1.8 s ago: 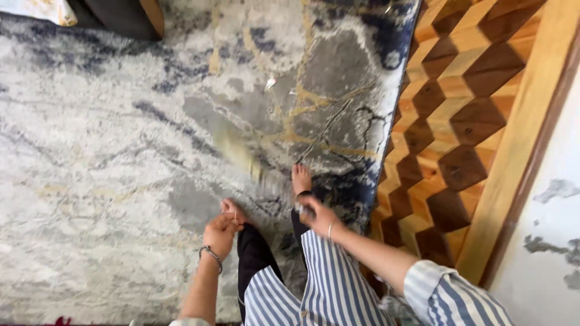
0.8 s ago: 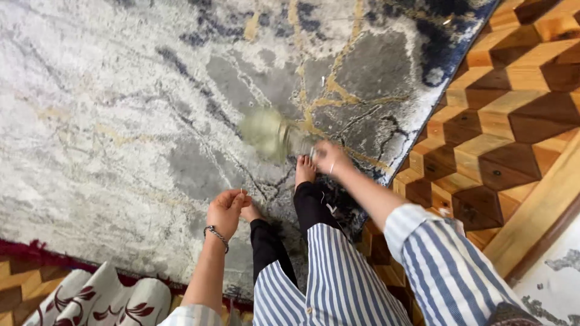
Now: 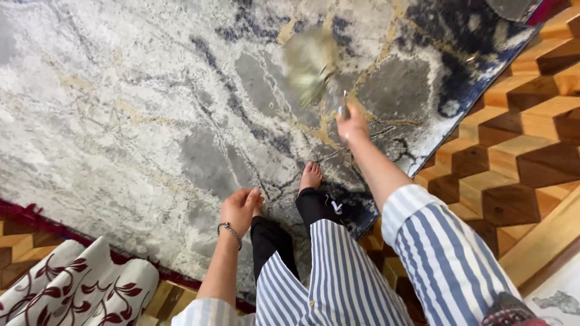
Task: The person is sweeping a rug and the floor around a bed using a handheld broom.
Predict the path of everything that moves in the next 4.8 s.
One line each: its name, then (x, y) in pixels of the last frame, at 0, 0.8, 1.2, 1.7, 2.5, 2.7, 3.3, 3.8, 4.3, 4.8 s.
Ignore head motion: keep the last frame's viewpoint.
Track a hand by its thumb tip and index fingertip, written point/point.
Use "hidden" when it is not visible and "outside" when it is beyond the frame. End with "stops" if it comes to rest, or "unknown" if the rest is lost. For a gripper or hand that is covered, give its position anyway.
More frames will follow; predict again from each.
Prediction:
straw hand broom: (324, 77) (325, 37) (258, 182) (274, 71) (232, 87) (162, 163) (317, 73) (184, 58) outside (242, 19)
left hand: (256, 192)/(258, 196) (251, 190)/(254, 195) (252, 179)/(256, 186) (232, 177)/(234, 183) (153, 181)/(157, 187) (154, 170)/(159, 174) (151, 181)/(157, 188) (121, 145)/(133, 154) (71, 65)/(89, 83) (38, 41)/(60, 58)
right hand: (333, 121)/(340, 112) (325, 93)/(334, 78) (294, 189)/(294, 176) (276, 144)/(288, 132) (244, 149)/(256, 136) (202, 179)/(203, 165) (290, 147)/(289, 155) (187, 129)/(191, 136) (97, 43)/(101, 53) (218, 58)/(226, 62)

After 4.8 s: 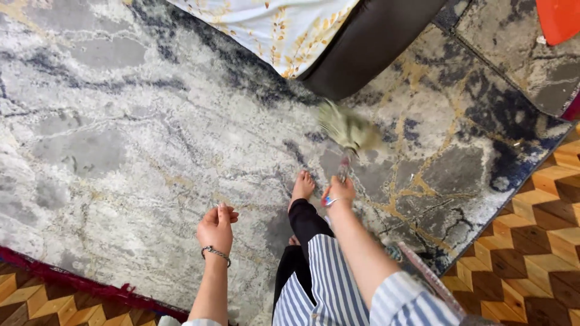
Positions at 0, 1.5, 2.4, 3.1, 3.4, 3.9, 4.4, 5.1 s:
straw hand broom: (348, 145) (314, 155) (46, 176) (49, 83) outside outside outside outside
left hand: (223, 203)/(232, 210) (157, 214)/(168, 216) (83, 241)/(99, 236) (3, 222)/(25, 218) outside outside outside outside
right hand: (329, 176)/(333, 177) (290, 173)/(289, 186) (88, 193)/(104, 199) (61, 96)/(75, 107) outside outside outside outside

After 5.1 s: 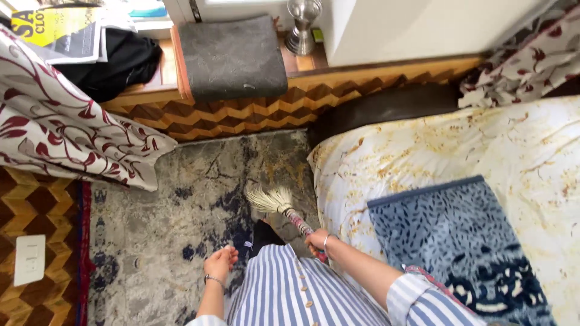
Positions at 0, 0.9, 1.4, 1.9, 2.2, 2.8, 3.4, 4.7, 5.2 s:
straw hand broom: (287, 211) (299, 152) (251, 219) (256, 163) (232, 183) (197, 253) (170, 256) (138, 250) (121, 173)
small thin stick: hidden hidden (286, 217) (286, 222) (282, 224) (248, 257) hidden hidden hidden
left hand: (228, 245)/(234, 247) (283, 215)/(287, 217) (290, 213)/(294, 213) (290, 217)/(294, 217) (287, 219)/(290, 218) (256, 250)/(254, 249) (226, 252)/(230, 249) (191, 243)/(196, 240) (180, 247)/(186, 244)
right hand: (305, 240)/(308, 244) (333, 165)/(331, 157) (288, 194)/(278, 191) (284, 173)/(282, 167) (279, 164)/(268, 158) (236, 215)/(226, 213) (199, 220)/(192, 217) (161, 219)/(160, 218) (157, 181)/(153, 176)

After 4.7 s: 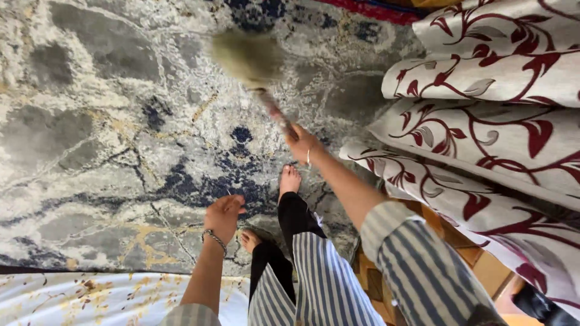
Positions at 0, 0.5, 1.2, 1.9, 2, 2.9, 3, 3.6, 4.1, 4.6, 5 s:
straw hand broom: (259, 86) (382, 79) (343, 94) (270, 93) (218, 90) outside outside outside outside outside (19, 105)
left hand: (238, 202)/(241, 200) (237, 188)/(239, 188) (204, 176)/(204, 171) (131, 171)/(142, 170) (134, 178)/(145, 176) (108, 179)/(121, 175) (93, 167)/(107, 164) (12, 118)/(31, 120) (15, 125)/(34, 123) (52, 132)/(69, 128) (130, 149)/(140, 142)
right hand: (290, 139)/(294, 125) (348, 127)/(356, 116) (318, 129)/(317, 139) (249, 128)/(250, 134) (204, 130)/(212, 141) (63, 69)/(93, 71) outside/(29, 48) outside (76, 40)/(77, 41) outside/(27, 2) (48, 79)/(59, 71)

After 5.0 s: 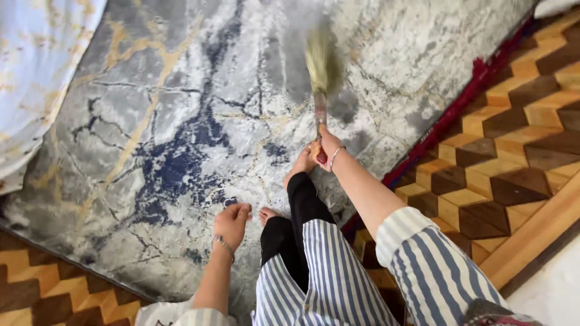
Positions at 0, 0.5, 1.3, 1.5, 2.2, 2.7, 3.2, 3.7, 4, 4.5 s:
straw hand broom: (320, 91) (229, 209) (219, 187) (240, 207) (225, 221) (185, 60) (162, 87) (148, 292) (114, 133) (103, 271)
small thin stick: hidden (220, 251) (218, 212) (217, 201) (221, 196) (204, 223) (151, 260) (103, 294) (106, 287) (70, 287)
left hand: (247, 206)/(249, 207) (227, 253)/(234, 251) (228, 210)/(234, 209) (226, 204)/(232, 203) (228, 200)/(233, 200) (212, 224)/(216, 224) (144, 244)/(152, 242) (108, 294)/(117, 289) (111, 290)/(121, 286) (74, 287)/(85, 283)
right hand: (323, 128)/(322, 143) (264, 246)/(274, 237) (280, 212)/(272, 197) (279, 206)/(274, 194) (264, 212)/(259, 201) (224, 123)/(234, 111) (182, 136)/(195, 134) (162, 290)/(174, 286) (146, 163)/(150, 168) (126, 268)/(137, 258)

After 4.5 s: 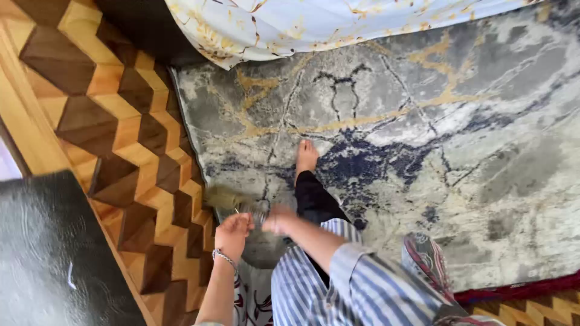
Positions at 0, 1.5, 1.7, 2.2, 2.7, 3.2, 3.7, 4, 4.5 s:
straw hand broom: (243, 206) (251, 124) (349, 77) (309, 87) outside (484, 86) (474, 92) (471, 101) (471, 93)
small thin stick: (237, 211) (258, 79) (256, 59) (270, 51) hidden hidden hidden hidden hidden
left hand: (245, 216)/(251, 217) (264, 88)/(266, 95) (260, 71)/(263, 78) (271, 62)/(271, 71) (360, 56)/(357, 68) (498, 63)/(490, 61) (486, 60)/(475, 60) (467, 77)/(462, 71) (450, 64)/(441, 63)
right hand: (270, 221)/(280, 219) (270, 156)/(279, 155) (344, 115)/(345, 117) (311, 142)/(321, 133) (511, 87)/(528, 96) (479, 124)/(474, 126) (452, 145)/(455, 141) (450, 147)/(448, 144) (446, 136)/(447, 134)

